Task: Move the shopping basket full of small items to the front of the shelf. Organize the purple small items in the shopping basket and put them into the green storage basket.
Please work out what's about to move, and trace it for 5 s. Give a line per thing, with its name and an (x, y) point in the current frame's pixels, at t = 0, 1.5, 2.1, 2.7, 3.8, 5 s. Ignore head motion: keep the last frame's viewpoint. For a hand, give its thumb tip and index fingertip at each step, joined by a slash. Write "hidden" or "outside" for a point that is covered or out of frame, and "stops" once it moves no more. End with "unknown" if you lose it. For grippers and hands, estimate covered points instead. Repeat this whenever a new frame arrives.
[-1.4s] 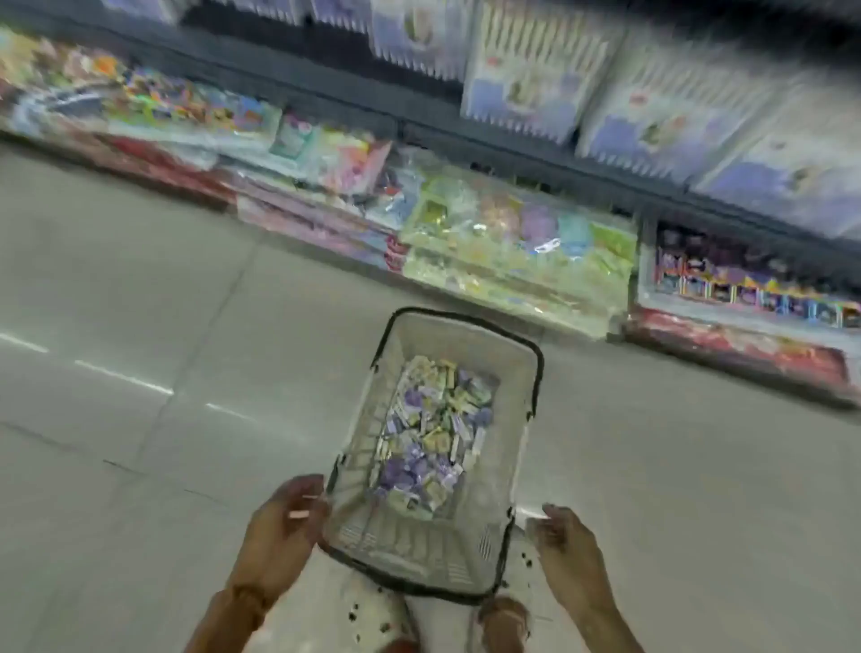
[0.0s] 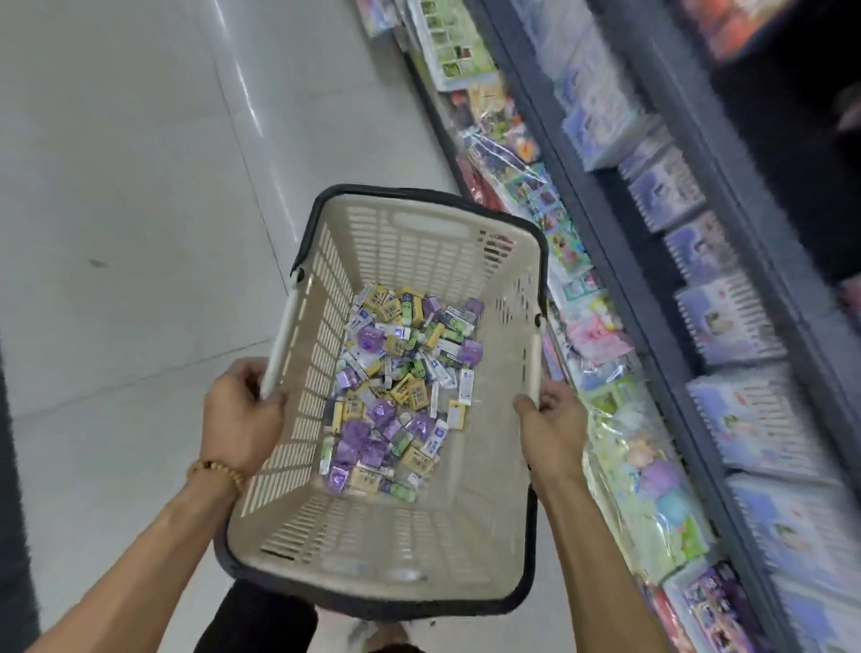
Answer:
beige shopping basket: (401, 401) outside outside outside outside outside
left hand: (281, 386)/(281, 370) outside outside outside outside outside
right hand: (516, 396)/(523, 387) outside outside outside outside outside

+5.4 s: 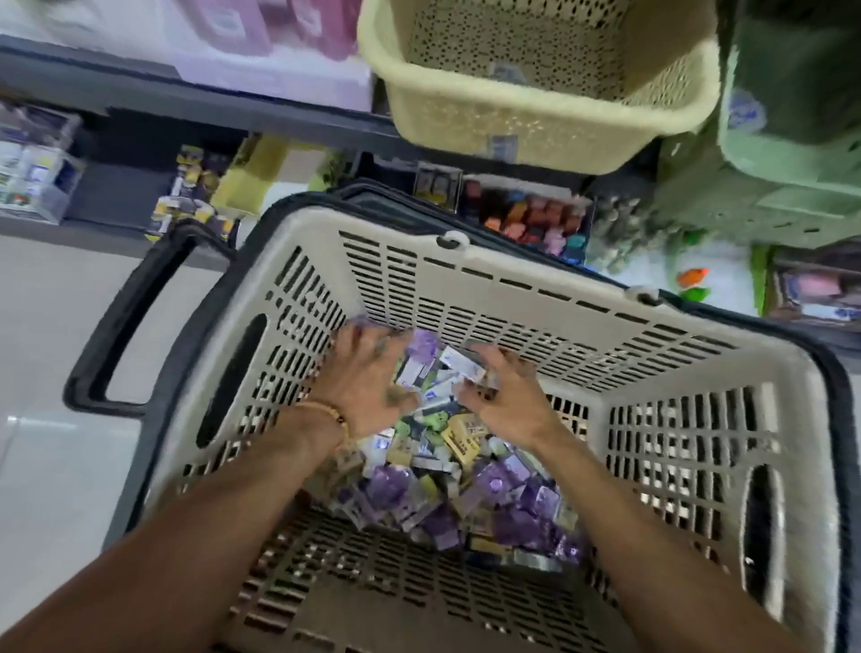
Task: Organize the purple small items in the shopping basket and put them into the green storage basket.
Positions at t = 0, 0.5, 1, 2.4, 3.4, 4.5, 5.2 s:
white and blue eraser: hidden hidden hidden hidden hidden (448, 402) (470, 370)
left hand: (417, 395)/(406, 327) (414, 410)/(410, 328) (430, 440)/(397, 366) (421, 455)/(399, 417) (414, 411)/(385, 349) (395, 384)/(387, 334) (424, 397)/(416, 352)
right hand: (457, 380)/(464, 345) (441, 414)/(435, 345) (463, 458)/(457, 410) (435, 414)/(432, 365) (430, 367)/(435, 365) (438, 398)/(463, 366) (484, 352)/(474, 350)

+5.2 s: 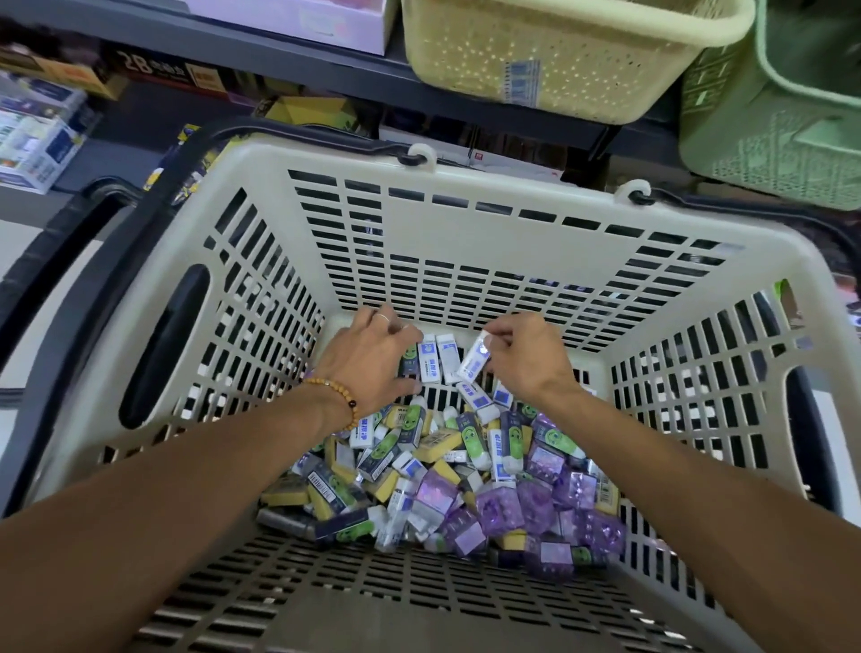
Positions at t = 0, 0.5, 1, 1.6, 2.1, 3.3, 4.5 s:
white and blue eraser: (475, 357) (440, 360) (427, 354) hidden hidden hidden hidden
white and blue eraser: hidden hidden hidden (498, 381) (478, 357) (454, 358) (454, 358)
yellow eraser: hidden hidden hidden hidden (498, 358) (477, 358) (471, 362)
left hand: (423, 383)/(417, 335) (422, 374)/(421, 335) (401, 376)/(405, 327) (451, 385)/(451, 352) (447, 395)/(435, 381) (428, 368)/(441, 332) (431, 502)/(463, 419)
right hand: (491, 335)/(479, 335) (420, 377)/(449, 337) (432, 347)/(428, 361) (493, 388)/(503, 347) (473, 384)/(484, 336) (471, 377)/(477, 346) (474, 477)/(469, 448)

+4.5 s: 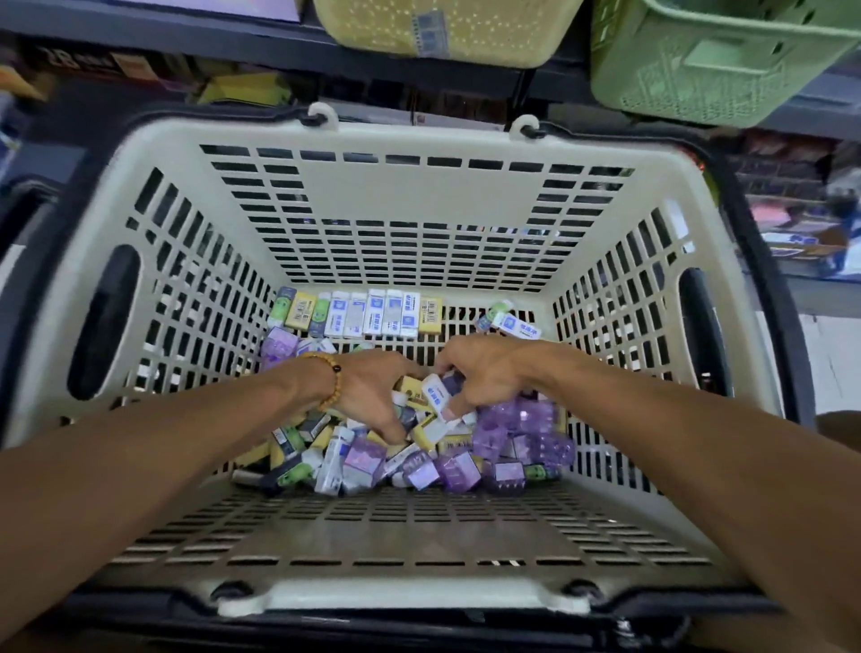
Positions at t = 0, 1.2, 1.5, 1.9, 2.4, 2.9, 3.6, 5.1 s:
handful of green and yellow erasers: hidden (350, 351) (224, 335) (213, 323) (211, 307) (206, 303) (205, 300) (286, 313)
white and blue eraser: (437, 394) (415, 292) (314, 299) (300, 306) stops
left hand: (403, 442)/(428, 369) (375, 387)/(381, 348) (281, 342)/(267, 323) (264, 324)/(250, 305) (258, 300)/(244, 282) (256, 291)/(239, 270) (256, 293)/(244, 277) (300, 311)/(281, 308)
right hand: (440, 416)/(436, 392) (407, 296)/(408, 300) (300, 305)/(318, 300) (320, 287)/(332, 296) (346, 314)/(369, 312) (334, 326)/(358, 291) (343, 323)/(335, 306) (356, 295)/(354, 306)

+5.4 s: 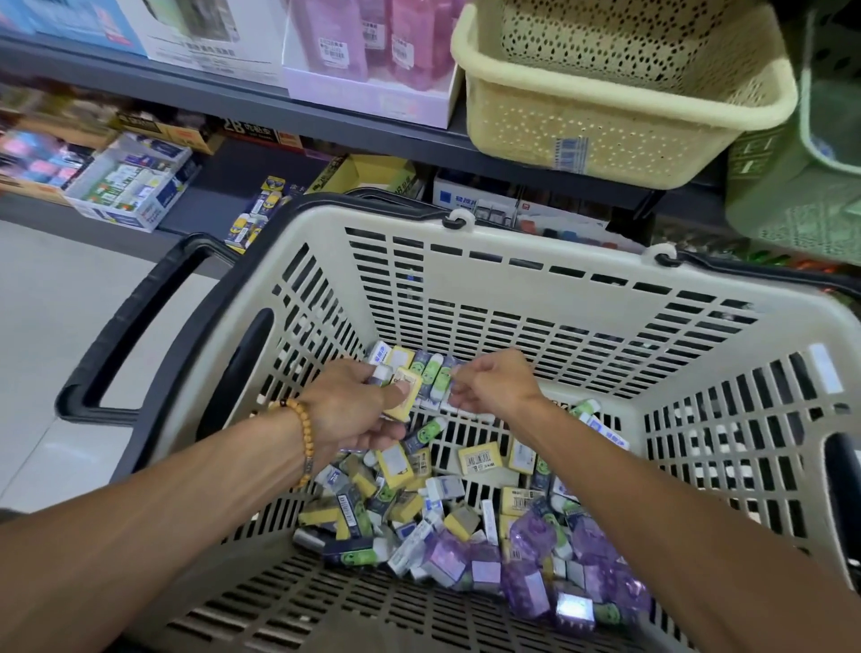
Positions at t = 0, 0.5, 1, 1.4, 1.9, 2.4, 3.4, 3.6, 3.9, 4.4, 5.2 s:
handful of green and yellow erasers: (394, 392) (394, 408) (416, 396) hidden hidden hidden hidden hidden hidden hidden hidden
green and white eraser: hidden hidden hidden (513, 410) (540, 397) (533, 415) (521, 418) hidden hidden hidden hidden
handful of white and yellow erasers: hidden hidden hidden hidden hidden hidden (475, 504) (461, 490) (471, 478) (457, 427) (439, 437)
yellow eraser: hidden hidden hidden hidden hidden hidden (528, 485) (511, 464) (519, 447) (523, 405) (548, 424)
left hand: (408, 391)/(393, 388) (414, 389)/(399, 385) (440, 406)/(425, 397) (422, 582)/(492, 489) (462, 617)/(530, 545) (464, 609)/(524, 546) (504, 531)/(490, 472) (500, 517)/(478, 455) (517, 501)/(502, 449) (488, 421)/(463, 408) (477, 438)/(450, 421)
right hand: (455, 371)/(452, 381) (475, 384)/(473, 391) (433, 407)/(429, 416) (522, 396)/(523, 410) (557, 387)/(553, 400) (543, 402)/(539, 414) (532, 410)/(528, 417) (520, 412)/(510, 401) (496, 427)/(494, 437) (524, 400)/(526, 416) (568, 407)/(565, 417)

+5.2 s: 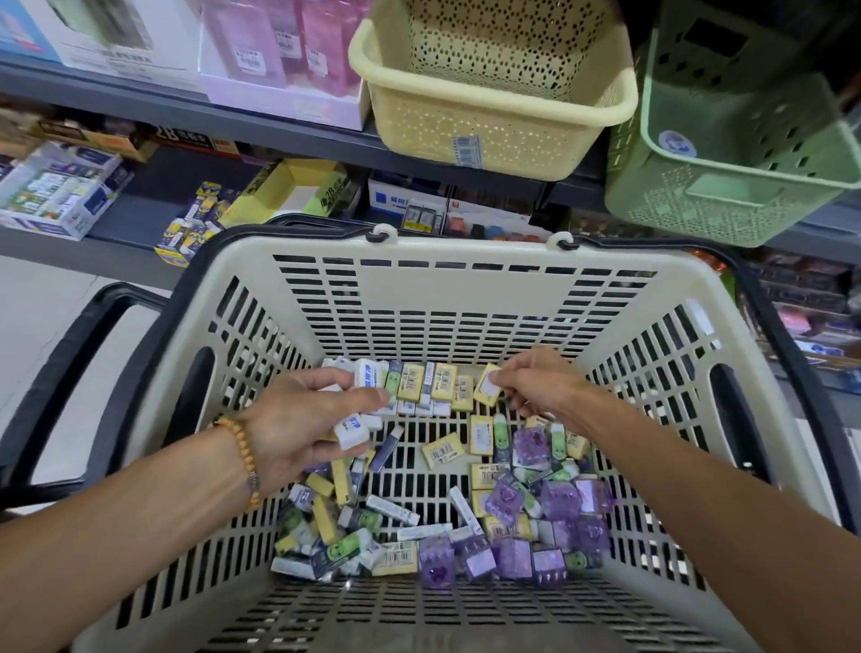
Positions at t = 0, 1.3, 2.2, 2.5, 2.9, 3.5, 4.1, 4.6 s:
handful of white and yellow erasers: (358, 407) (299, 456) (303, 417) (312, 392) (308, 415) (302, 407) (316, 427) (349, 409)
yellow eraser with white label: (488, 385) (449, 371) (449, 371) hidden hidden hidden hidden hidden
white and blue eraser: hidden hidden hidden (325, 397) (348, 387) (346, 370) stops
white and blue eraser: hidden hidden hidden hidden hidden (310, 383) (379, 382) hidden
left hand: (389, 402)/(371, 394) (340, 451)/(332, 431) (334, 397)/(309, 390) (335, 366)/(317, 370) (323, 350)/(334, 371) (319, 402)/(316, 384) (323, 438)/(331, 410) (359, 417)/(348, 406)
right hand: (493, 381)/(490, 391) (347, 380)/(344, 366) (357, 362)/(350, 372) (313, 382)/(331, 410) (358, 372)/(357, 390) (366, 363)/(362, 372) (388, 384)/(391, 387) (343, 377)/(343, 396)

